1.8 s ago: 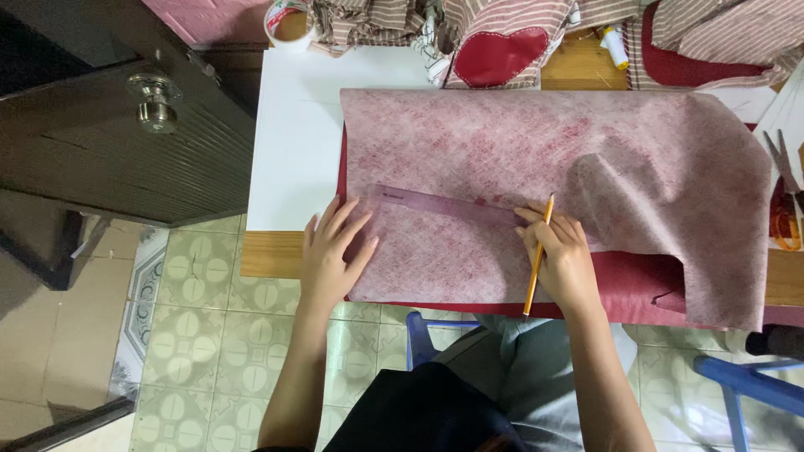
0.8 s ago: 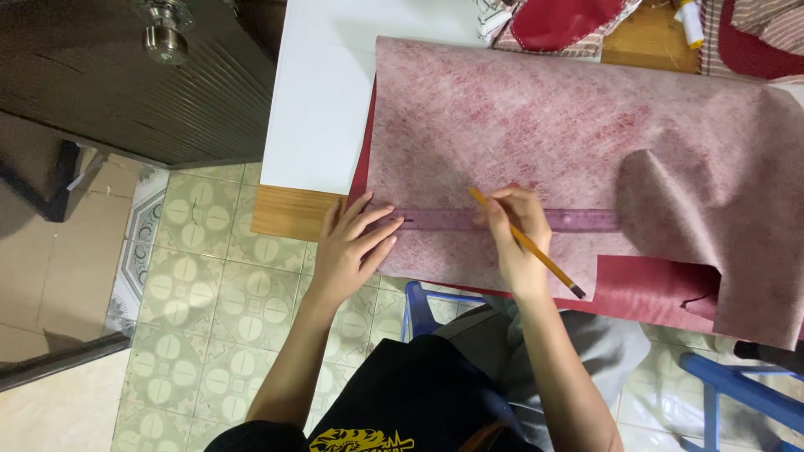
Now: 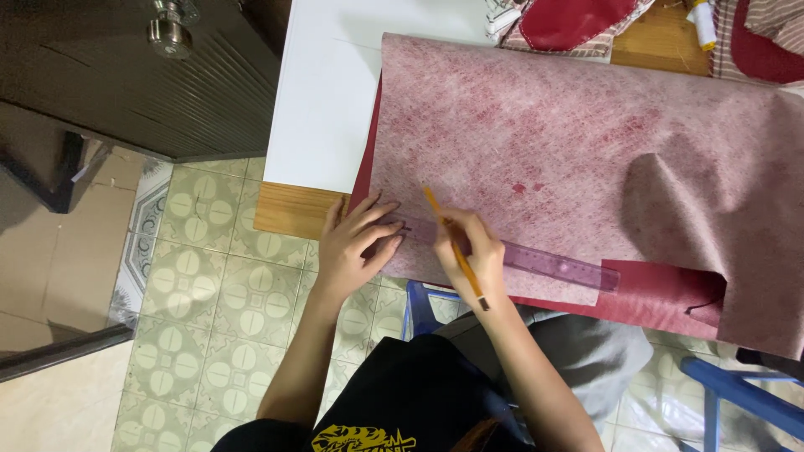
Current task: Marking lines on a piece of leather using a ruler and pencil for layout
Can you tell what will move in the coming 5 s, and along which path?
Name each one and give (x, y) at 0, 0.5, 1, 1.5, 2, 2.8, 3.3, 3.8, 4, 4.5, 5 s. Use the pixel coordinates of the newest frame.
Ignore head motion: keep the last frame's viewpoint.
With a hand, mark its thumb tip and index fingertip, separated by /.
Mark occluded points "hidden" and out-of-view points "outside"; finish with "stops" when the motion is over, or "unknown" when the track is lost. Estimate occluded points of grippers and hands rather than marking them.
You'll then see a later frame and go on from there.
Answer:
translucent purple ruler: (505, 255) (505, 252) (505, 254) (500, 253) (500, 255) (495, 293) (485, 223) (413, 119) (403, 116) (348, 92) (354, 98)
orange pencil: (456, 246) (442, 260) (435, 256) (521, 292) (543, 292) (488, 338) (696, 364) outside outside outside outside
folded red leather sheet with pink backing: (590, 183) (590, 183) (590, 183) (590, 183) (590, 183) (590, 183) (590, 183) (590, 183) (574, 187) stops
left hand: (402, 236)/(402, 230) (404, 238)/(403, 232) (403, 238)/(402, 233) (401, 240)/(402, 233) (399, 238)/(402, 235) (390, 269)/(400, 263) (334, 225)/(341, 225) (325, 186)/(322, 176) (319, 186)/(320, 182) (307, 183)/(307, 178) (319, 178)/(320, 170)
right hand: (444, 231)/(440, 212) (429, 244)/(428, 244) (422, 243)/(421, 243) (513, 278)/(512, 277) (535, 274)/(536, 277) (476, 315)/(474, 320) (710, 369)/(649, 319) (728, 235)/outside outside (759, 235)/outside (776, 240)/outside

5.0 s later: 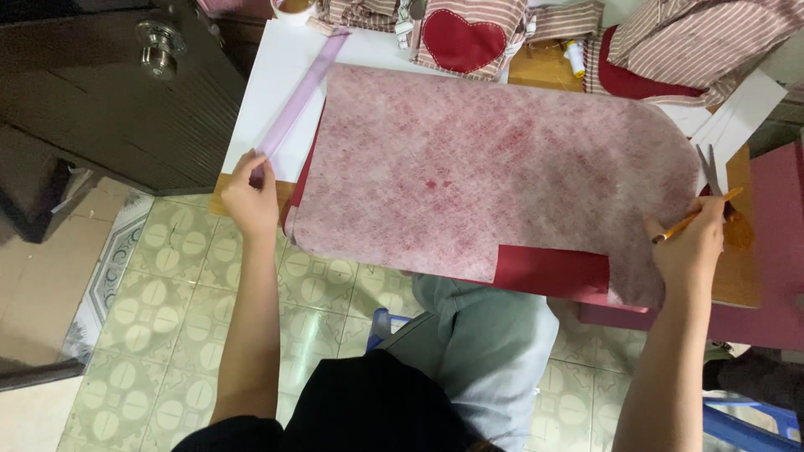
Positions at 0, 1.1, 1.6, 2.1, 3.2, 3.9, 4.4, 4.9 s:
orange pencil: (699, 215) (736, 169) (764, 206) (777, 194) (645, 300) (455, 161) (466, 151) (548, 269)
folded red leather sheet with pink backing: (495, 185) (508, 181) (532, 177) (532, 190) (520, 189) stops
left hand: (264, 163)/(265, 156) (300, 233)/(295, 231) (311, 230)/(309, 226) (323, 228)/(308, 211) (376, 236)/(370, 202) (376, 235)/(368, 202) (376, 237)/(368, 203) (393, 243)/(391, 226)
right hand: (646, 219)/(693, 209) (692, 180)/(722, 168) (729, 157)/(747, 129) (726, 189)/(768, 195) (633, 293)/(633, 287) (441, 172)/(446, 169) (458, 164)/(454, 161) (501, 251)/(535, 275)

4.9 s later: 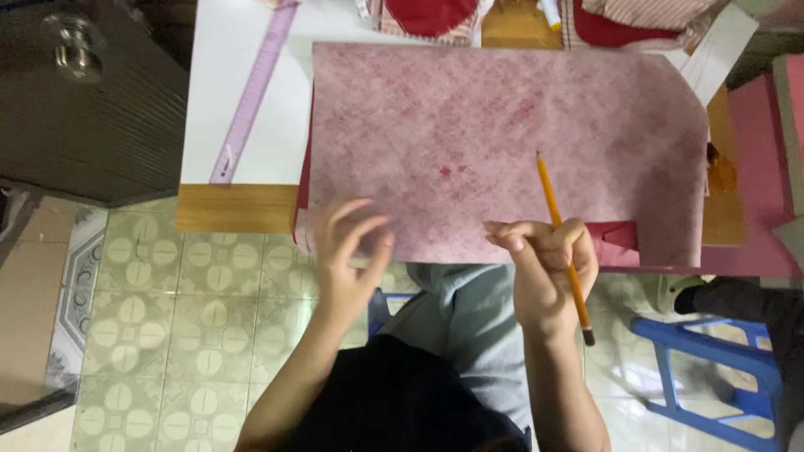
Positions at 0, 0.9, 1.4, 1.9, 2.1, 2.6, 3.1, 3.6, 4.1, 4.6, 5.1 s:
orange pencil: (564, 246) (569, 301) (534, 311) (558, 316) (547, 320) (529, 324) (519, 336) (522, 344) stops
left hand: (394, 236)/(389, 218) (494, 288)/(502, 279) (477, 283)/(470, 277) (408, 297)/(396, 297) (398, 305)/(391, 300) (378, 283)/(375, 307) (378, 222)/(370, 206) (377, 225)/(371, 209) (374, 225)/(372, 211) (367, 226)/(375, 214) (376, 224)/(374, 213)
right hand: (513, 233)/(551, 254) (504, 281)/(538, 327) (475, 296)/(510, 336) (529, 310)/(532, 333) (541, 317)/(524, 334) (501, 315)/(493, 315) (486, 322)/(491, 323) (492, 330)/(498, 332) stops

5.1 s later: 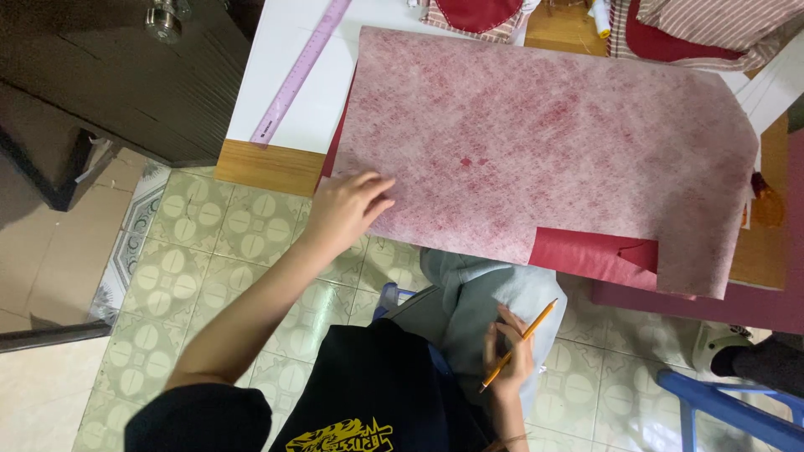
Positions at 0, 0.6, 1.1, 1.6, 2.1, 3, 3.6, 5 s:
orange pencil: (519, 344) (521, 346) (520, 347) (520, 346) (520, 347) (515, 346) (513, 318) (508, 329)
left hand: (389, 201)/(389, 190) (327, 227)/(331, 229) (387, 228)/(377, 215) (385, 231)/(374, 224) (323, 254)/(319, 253) (429, 423)/(450, 436) (395, 278)/(409, 273) (337, 170)/(334, 168)
right hand: (493, 325)/(497, 327) (493, 327)/(498, 328) (494, 328)/(497, 329) (493, 327)/(497, 329) (495, 328)/(498, 329) (492, 330)/(493, 332) (485, 292)/(491, 297) (474, 305)/(481, 310)

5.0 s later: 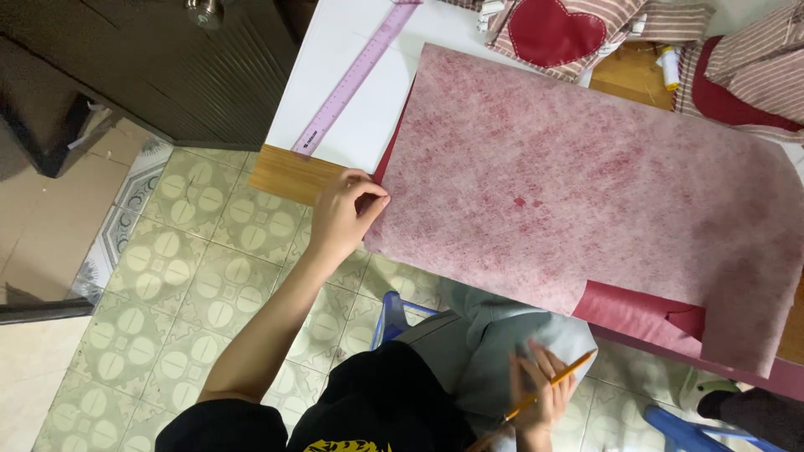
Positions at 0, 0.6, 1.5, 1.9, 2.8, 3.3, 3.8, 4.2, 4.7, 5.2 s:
orange pencil: (549, 384) (546, 389) (546, 389) (544, 381) (538, 385) (541, 392) (548, 402) (568, 368) (552, 339) (519, 321)
left hand: (387, 197)/(382, 194) (338, 199)/(357, 205) (286, 225)/(298, 227) (315, 197)/(311, 174) (330, 246)/(335, 247) (414, 359)/(430, 352) outside (438, 336)/(451, 345) (362, 253)/(365, 243) (356, 255)/(355, 243)
right hand: (512, 352)/(521, 360) (512, 360)/(524, 367) (515, 363)/(523, 370) (513, 359)/(517, 363) (511, 364)/(515, 367) (516, 372)/(518, 373) (536, 392)/(525, 380) (580, 375)/(599, 348) (517, 318)/(532, 322) (499, 303)/(507, 316)

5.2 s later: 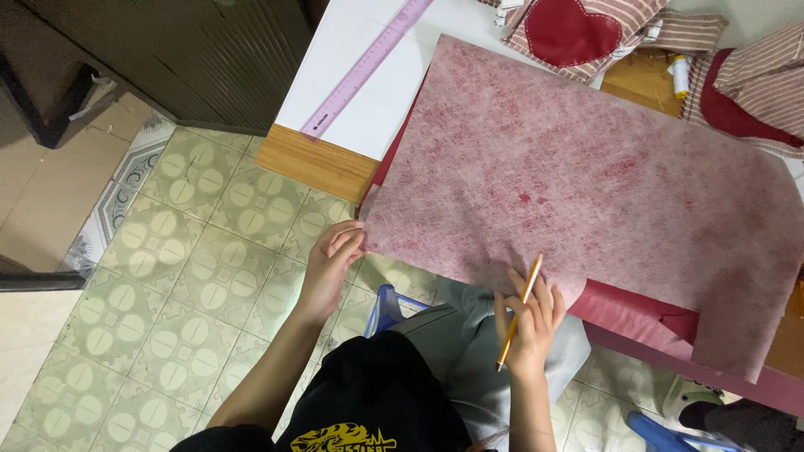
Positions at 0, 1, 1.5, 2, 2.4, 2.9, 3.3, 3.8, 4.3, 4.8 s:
orange pencil: (519, 313) (548, 303) (484, 182) (474, 218) (451, 222) (469, 199) (534, 222) (556, 219) (487, 184) (466, 182)
folded red leather sheet with pink backing: (593, 200) (585, 196) (585, 196) (585, 196) (585, 196) (585, 196) (585, 196) (583, 185) (574, 160) (574, 160)
left hand: (361, 237)/(361, 226) (476, 89)/(466, 88) (466, 114)/(464, 101) (465, 115)/(465, 99) (465, 122)/(465, 100) (468, 111)/(466, 90) (470, 103)/(465, 87) (469, 107)/(470, 88) (463, 113)/(468, 90) (464, 115)/(470, 90)
right hand: (499, 294)/(507, 306) (567, 299)/(552, 262) (461, 165)/(468, 156) (452, 192)/(458, 191) (433, 193)/(439, 196) (449, 171)/(454, 173) (520, 199)/(520, 192) (523, 207)/(557, 183) (480, 161)/(468, 158) (444, 159)/(451, 151)

